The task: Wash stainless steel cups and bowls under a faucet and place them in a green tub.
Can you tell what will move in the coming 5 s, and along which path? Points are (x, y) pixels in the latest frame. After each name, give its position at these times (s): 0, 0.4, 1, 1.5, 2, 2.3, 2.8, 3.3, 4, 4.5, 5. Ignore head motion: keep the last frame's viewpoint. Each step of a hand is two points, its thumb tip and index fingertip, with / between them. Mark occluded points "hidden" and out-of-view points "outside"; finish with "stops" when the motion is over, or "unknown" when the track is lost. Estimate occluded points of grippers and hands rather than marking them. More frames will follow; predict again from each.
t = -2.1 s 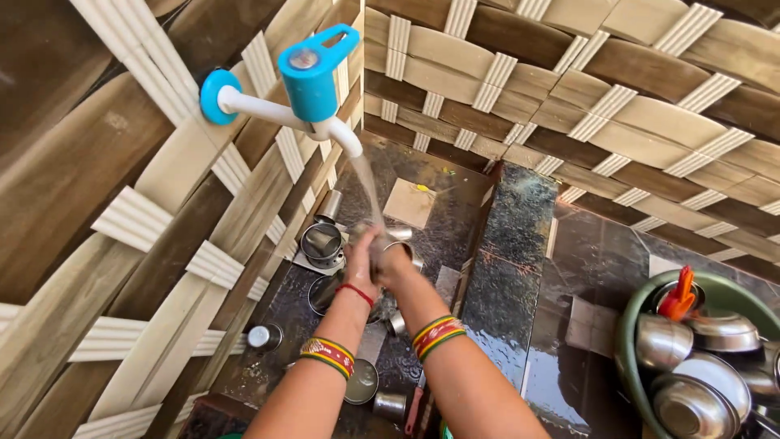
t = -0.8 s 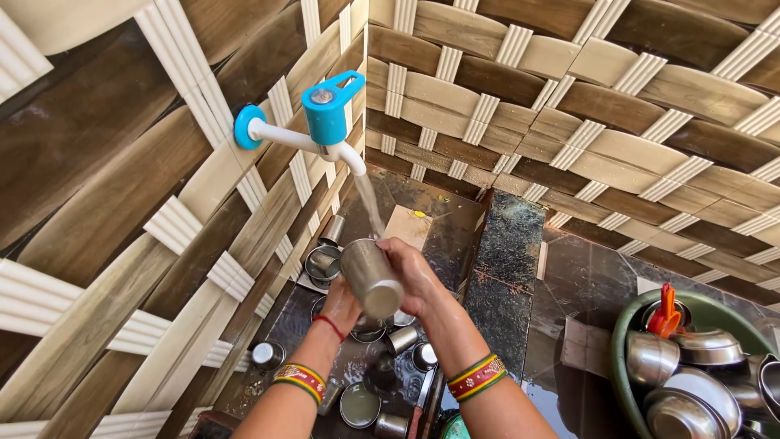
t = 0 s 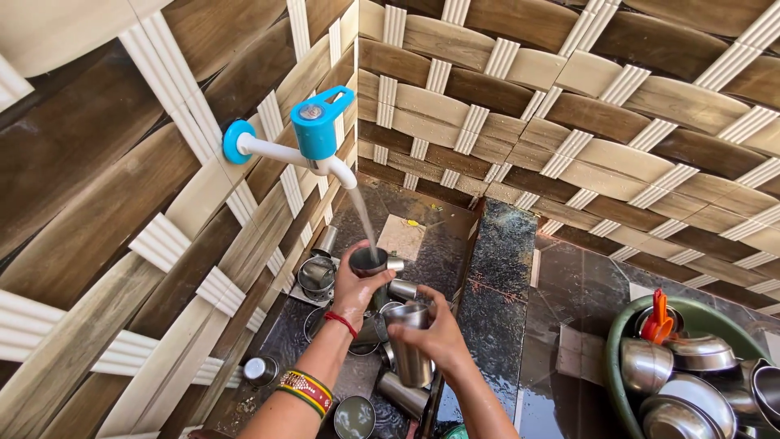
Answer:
large steel tumbler: (411, 344) (379, 268) (368, 257) (365, 294) (399, 338) (412, 299) (407, 295) (362, 261) (394, 320) (385, 374) outside
slim steel tumbler: hidden hidden (370, 335) (372, 308) (374, 272) (369, 261) (351, 267) (323, 306) (343, 313) hidden hidden
left hand: (392, 270)/(368, 244) (391, 273)/(369, 246) (369, 359)/(383, 337) (364, 298)/(368, 295) (392, 289)/(374, 257) (396, 278)/(375, 280) (343, 265)/(343, 263) (308, 281)/(318, 281) (327, 284)/(351, 288) (346, 315)/(369, 318) (377, 391)/(378, 371)
right hand: (394, 325)/(420, 292) (373, 291)/(393, 234) (365, 285)/(378, 273) (370, 264)/(366, 274) (395, 317)/(404, 331) (411, 327)/(417, 325) (407, 322)/(420, 323) (369, 289)/(372, 284) (398, 284)/(371, 296) (375, 353)/(401, 318) (405, 387)/(394, 377)

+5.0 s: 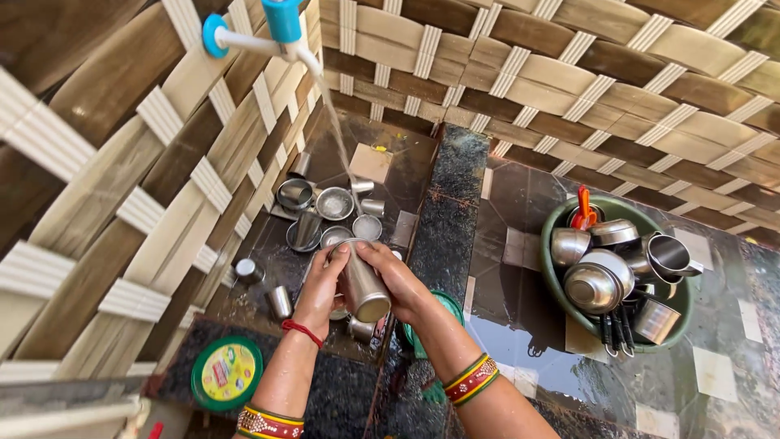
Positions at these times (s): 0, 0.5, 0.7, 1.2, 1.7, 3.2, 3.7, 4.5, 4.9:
large steel tumbler: (363, 282) (438, 314) (463, 320) (490, 358) (560, 317) (572, 251) (564, 234) stops
left hand: (341, 250)/(343, 247) (426, 301)/(422, 307) (460, 319)/(454, 319) (504, 395)/(497, 388) (592, 338)/(578, 340) (476, 307)/(469, 301) (499, 329)/(499, 316) (197, 354)/(219, 337) (258, 281)/(270, 279)
right hand: (362, 241)/(355, 246) (447, 324)/(439, 275) (485, 352)/(462, 295) (542, 432)/(505, 355) (612, 376)/(592, 309) (588, 292)/(570, 255) (558, 357)/(546, 333) (349, 316)/(337, 299) (333, 228)/(335, 226)

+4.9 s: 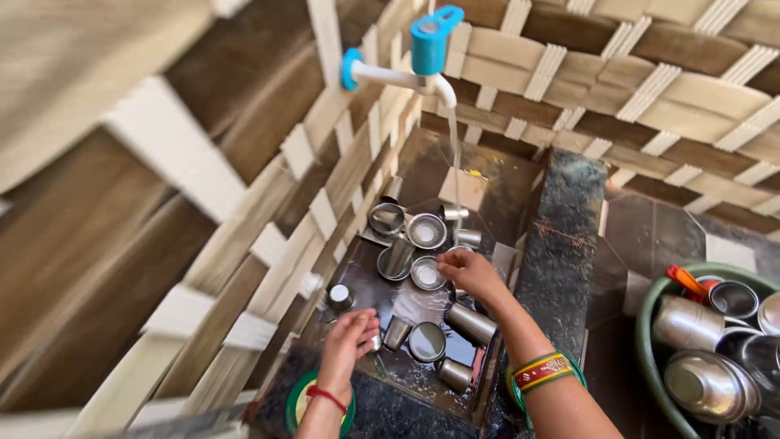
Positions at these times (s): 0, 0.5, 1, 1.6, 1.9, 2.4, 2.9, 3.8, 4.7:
tall steel tumbler: (470, 324) (457, 323) (462, 227) (467, 219) (467, 220) (465, 203) (471, 225) (480, 258) (443, 219)
steel tumbler: (399, 256) (399, 256) (398, 253) (412, 261) (427, 253) (441, 262) (446, 243) (458, 201) (415, 264)
left hand: (362, 318)/(371, 315) (420, 302)/(427, 305) (406, 271)/(394, 250) (417, 261)/(402, 268) (431, 238)/(416, 237) (437, 243)/(427, 237) (437, 206)/(457, 218) (469, 223)/(452, 189) (407, 251)/(404, 255)
right hand: (440, 268)/(441, 265) (457, 329)/(497, 321) (456, 251)/(459, 247) (465, 249)/(461, 245) (458, 244)/(461, 235) (466, 235)/(461, 233) (473, 204)/(452, 217) (473, 285)/(480, 280) (437, 228)/(446, 226)

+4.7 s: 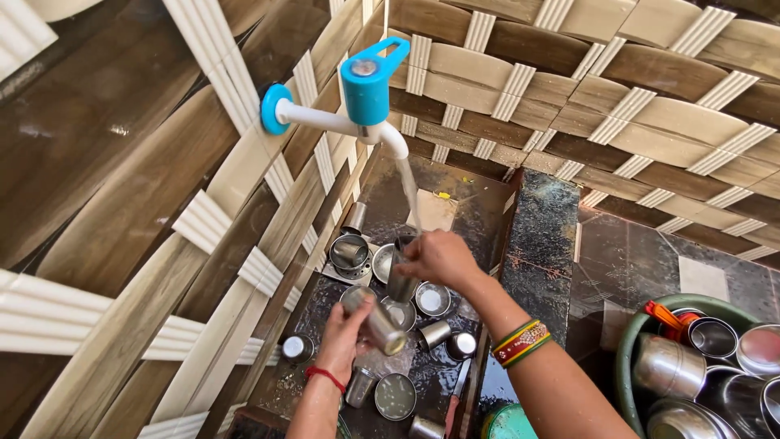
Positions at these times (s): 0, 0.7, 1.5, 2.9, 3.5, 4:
tall steel tumbler: (405, 268) (416, 260) (421, 293) outside outside outside
left hand: (366, 300)/(364, 301) (392, 249)/(397, 252) (378, 249)/(391, 255) (682, 431)/(665, 389) (733, 389)/(730, 358) (720, 409)/(713, 383)
right hand: (399, 275)/(409, 271) (417, 226)/(403, 232) (423, 270)/(394, 275) outside outside (779, 430)/(777, 415)

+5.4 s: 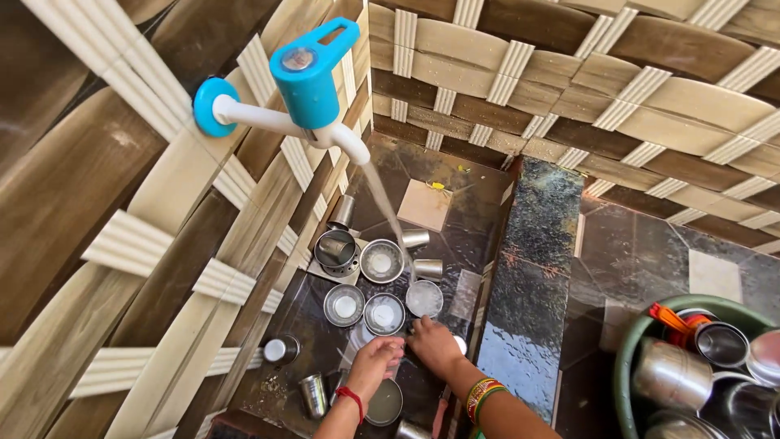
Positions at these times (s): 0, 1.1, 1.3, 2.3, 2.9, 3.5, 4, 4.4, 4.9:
small steel cup: (417, 329) (406, 301) (410, 299) (378, 328) (375, 308) (372, 285) hidden hidden hidden
small steel cup: (428, 268) (428, 268) (426, 270) (415, 281) (410, 288) (406, 260) (400, 305) (409, 242) (423, 309)
left hand: (393, 345)/(402, 343) (395, 276)/(407, 280) (406, 274)/(412, 275) (365, 316)/(371, 323) (398, 272)/(411, 267) (358, 277)/(365, 281) (367, 265)/(384, 280) (355, 302)/(358, 298) (392, 309)/(402, 296)
right hand: (419, 347)/(418, 342) (399, 273)/(404, 280) (423, 266)/(439, 264) (417, 300)/(421, 295) (420, 257)/(394, 266) (399, 280)/(417, 271) (400, 279)/(387, 285) (393, 261)/(415, 237) (442, 287)/(420, 300)

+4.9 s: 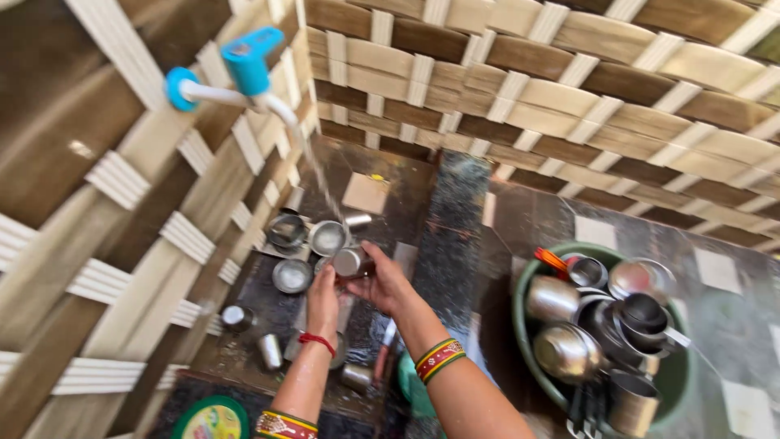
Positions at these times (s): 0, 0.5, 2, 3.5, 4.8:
small steel cup: (352, 262) (531, 297) hidden hidden hidden
small steel bowl: (338, 350) (338, 350) (337, 344) (329, 234) (340, 226)
left hand: (328, 267)/(339, 261) (514, 319)/(511, 303) (316, 349)/(320, 341) (319, 217)/(342, 222) (324, 208)/(353, 206)
right hand: (366, 243)/(351, 258) (529, 310)/(545, 308) (344, 371)/(342, 361) (334, 257)/(336, 242) (322, 216)/(336, 193)

